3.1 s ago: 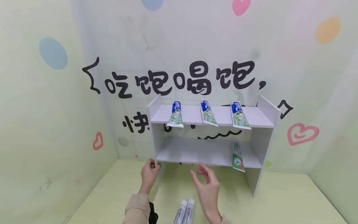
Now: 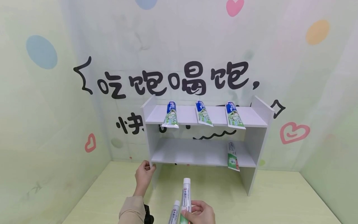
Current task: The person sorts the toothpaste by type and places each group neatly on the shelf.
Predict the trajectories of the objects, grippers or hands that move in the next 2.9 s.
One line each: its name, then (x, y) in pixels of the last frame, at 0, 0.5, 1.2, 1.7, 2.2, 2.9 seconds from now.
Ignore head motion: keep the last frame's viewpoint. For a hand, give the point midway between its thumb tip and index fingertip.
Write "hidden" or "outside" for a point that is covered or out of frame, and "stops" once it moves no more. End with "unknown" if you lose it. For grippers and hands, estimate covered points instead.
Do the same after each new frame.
white and green toothpaste tube: (186, 203) (193, 186) (200, 165) (203, 156) (202, 154) (199, 156)
right hand: (180, 206) (188, 182) (196, 163) (197, 152) (198, 149) (195, 148)

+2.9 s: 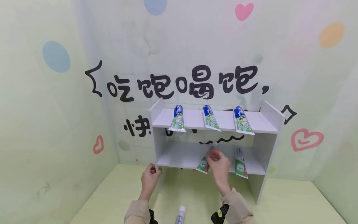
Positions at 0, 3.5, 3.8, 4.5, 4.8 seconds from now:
white and green toothpaste tube: (180, 217) (176, 217) (177, 214) (176, 202) (176, 195)
right hand: (201, 153) outside (171, 222) (171, 198) (172, 190)

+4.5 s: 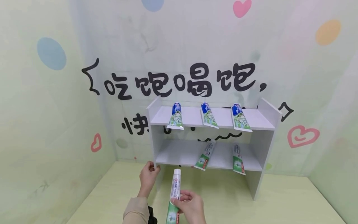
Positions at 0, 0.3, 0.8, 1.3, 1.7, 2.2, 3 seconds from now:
white and green toothpaste tube: (175, 198) (175, 192) (178, 172) (177, 163) (176, 156) stops
right hand: (169, 195) (171, 187) (173, 168) (172, 160) (172, 151) (171, 148) (173, 145)

